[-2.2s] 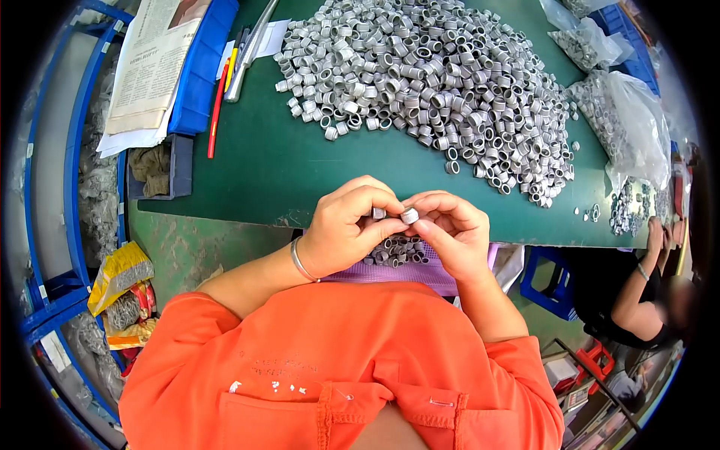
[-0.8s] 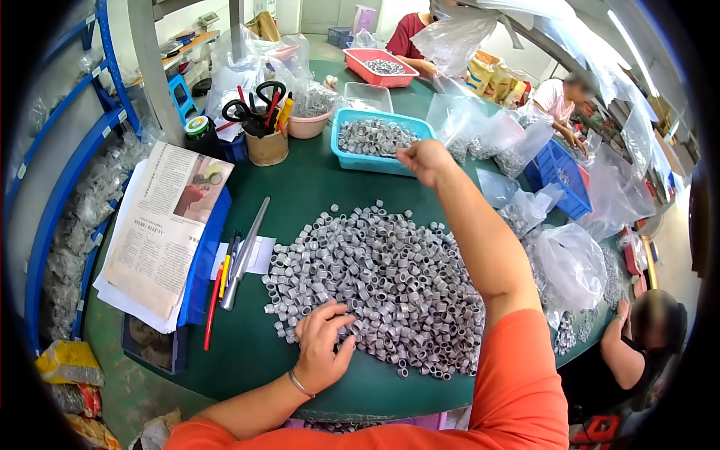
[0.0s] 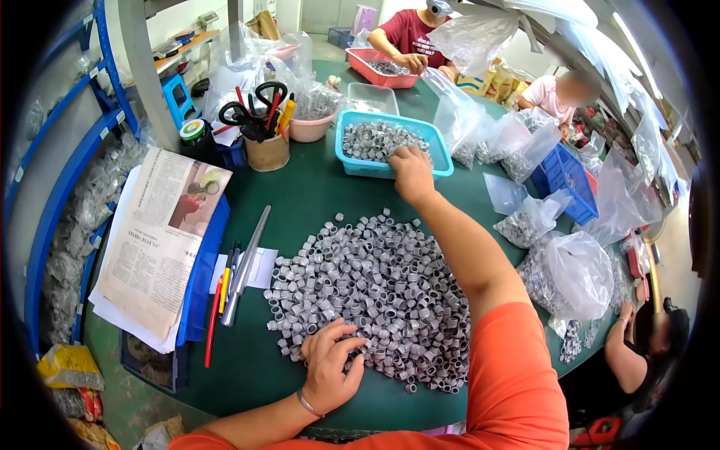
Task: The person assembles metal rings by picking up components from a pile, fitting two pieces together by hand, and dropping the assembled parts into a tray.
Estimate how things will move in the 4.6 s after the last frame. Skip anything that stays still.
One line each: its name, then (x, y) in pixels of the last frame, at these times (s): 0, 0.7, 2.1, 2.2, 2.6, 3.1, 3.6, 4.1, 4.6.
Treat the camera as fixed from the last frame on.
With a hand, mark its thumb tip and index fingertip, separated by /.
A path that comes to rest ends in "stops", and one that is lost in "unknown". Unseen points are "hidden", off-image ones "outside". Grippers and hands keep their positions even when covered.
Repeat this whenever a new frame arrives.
right hand: (400, 173)/(392, 164) (454, 141)/(454, 133) (469, 156)/(467, 143) (464, 147)/(462, 137) (426, 131)/(424, 134) (521, 160)/(513, 154) (459, 143)/(474, 142) (492, 159)/(498, 159) (494, 166)/(502, 158)

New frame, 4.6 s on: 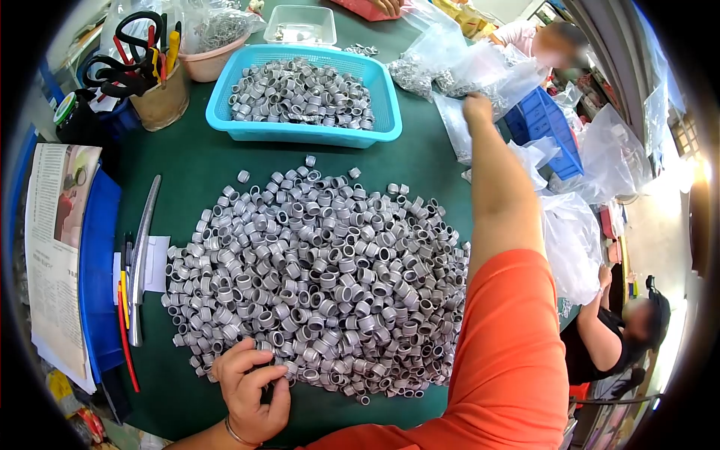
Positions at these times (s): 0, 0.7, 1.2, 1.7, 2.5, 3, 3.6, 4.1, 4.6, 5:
right hand: (462, 99)/(471, 91) (392, 89)/(392, 79) (421, 81)/(415, 81) (458, 107)/(460, 101) (352, 107)/(351, 87) (352, 102)/(352, 79) (376, 88)/(379, 66) (434, 95)/(438, 78) (442, 106)/(449, 92) (442, 106)/(448, 90)

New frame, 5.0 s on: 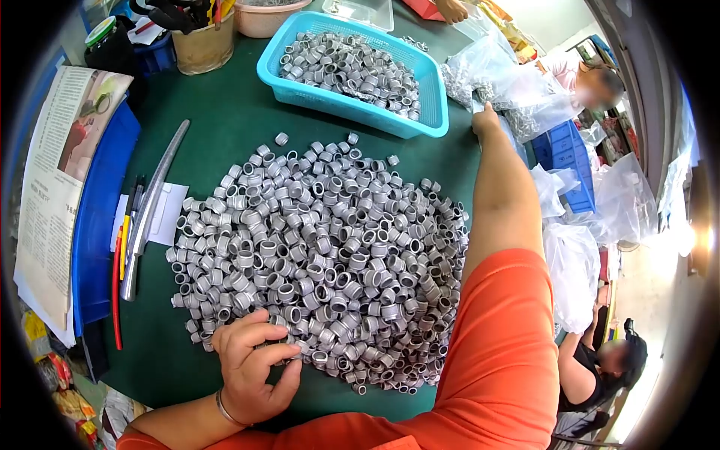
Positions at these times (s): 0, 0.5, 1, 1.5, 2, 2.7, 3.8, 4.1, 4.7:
right hand: (479, 116)/(486, 102) (478, 116)/(489, 103) (444, 89)/(476, 85) (489, 63)/(488, 71) (472, 90)/(474, 91) (487, 114)/(485, 105) (333, 402)/(330, 392) (351, 402)/(375, 386) (383, 406)/(406, 390)

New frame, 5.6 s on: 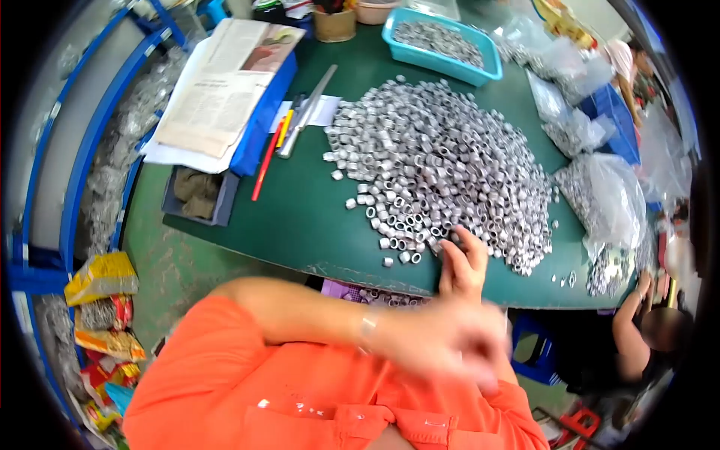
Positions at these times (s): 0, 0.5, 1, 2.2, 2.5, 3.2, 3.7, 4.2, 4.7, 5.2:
left hand: (486, 386)/(493, 369) (498, 414)/(511, 398) (489, 368)/(500, 349) (501, 298)/(512, 282) (495, 287)/(507, 270) (493, 321)/(517, 295) (455, 312)/(493, 254) (397, 282)/(398, 209) (355, 258)/(351, 247) (380, 260)/(389, 233)
right hand: (446, 253)/(445, 242) (439, 200)/(427, 187) (435, 189)/(428, 180) (403, 162)/(401, 128) (402, 161)/(399, 128) (620, 81)/(621, 82) (413, 157)/(409, 125) (415, 249)/(422, 224) (480, 253)/(484, 240) (472, 276)/(474, 265)

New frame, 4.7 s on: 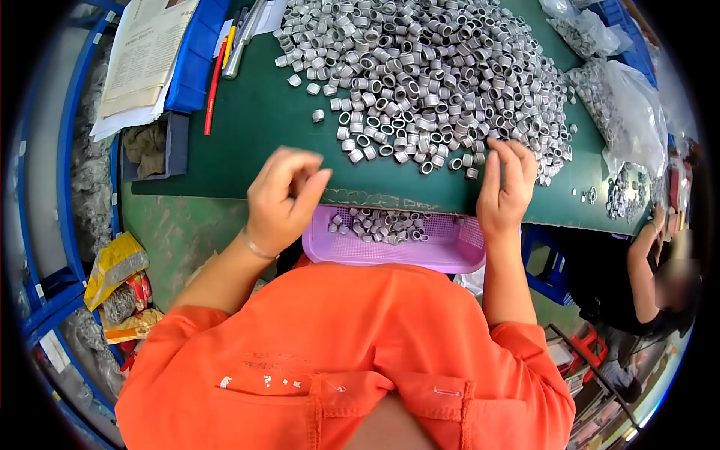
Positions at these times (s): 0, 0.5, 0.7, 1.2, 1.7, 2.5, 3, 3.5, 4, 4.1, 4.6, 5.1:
grey metal ring: hidden (453, 175) (453, 175) (443, 168) (438, 187) (427, 199) (426, 205) (425, 213) hidden hidden hidden hidden
grey metal ring: hidden hidden hidden hidden hidden (466, 177) (466, 177) (466, 177) (458, 183) (449, 196) (435, 209) (433, 214)
left hand: (326, 176)/(317, 163) (362, 174)/(367, 138) (371, 158)/(377, 136) (399, 182)/(410, 175) (418, 187)/(420, 173) (416, 200)/(420, 189) (411, 212)/(416, 202) (409, 220)/(417, 213) (411, 212)/(418, 199) (419, 211)/(422, 193) (422, 214)/(425, 201) (412, 213)/(424, 209)
right hand: (490, 156)/(493, 141) (481, 186)/(484, 172) (473, 196)/(477, 182) (445, 186)/(451, 166) (438, 198)/(447, 180) (431, 206)/(441, 196) (428, 211)/(436, 203) (428, 227)/(435, 222) (454, 192)/(464, 175) (441, 206)/(451, 189) (426, 220)/(438, 204) (430, 222)/(441, 218)

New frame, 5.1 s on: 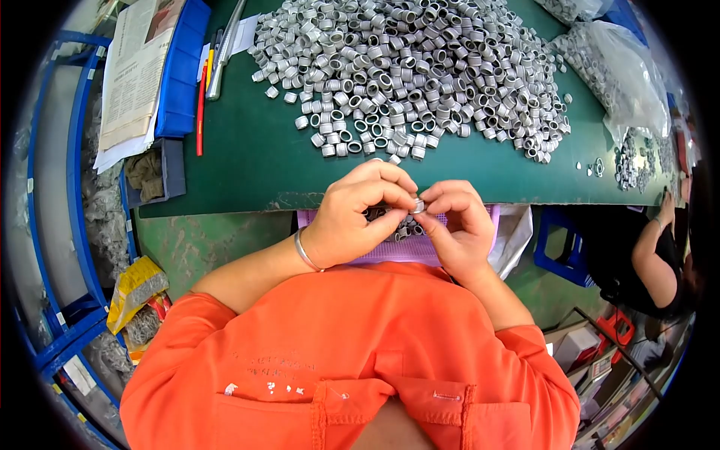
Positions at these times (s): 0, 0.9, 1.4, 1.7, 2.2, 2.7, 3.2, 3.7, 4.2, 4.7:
grey metal ring: hidden (401, 182) (409, 195) (402, 218) hidden hidden hidden hidden hidden hidden
grey metal ring: hidden hidden hidden hidden (397, 178) (397, 188) (375, 177) hidden hidden hidden
left hand: (397, 208)/(407, 202) (395, 190)/(398, 171) (395, 205)/(396, 185) (376, 224)/(392, 215) (381, 196)/(381, 170) (383, 196)/(388, 177) (372, 192)/(363, 168) (341, 177)/(335, 163) (349, 177)/(328, 135) (359, 155)/(358, 139)
right hand: (419, 214)/(429, 209) (411, 199)/(421, 175) (413, 204)/(423, 193) (416, 220)/(412, 213) (402, 186)/(409, 173) (400, 195)/(422, 172) (379, 181)/(383, 172) outside (399, 64)/(382, 48) (425, 169)/(420, 151)

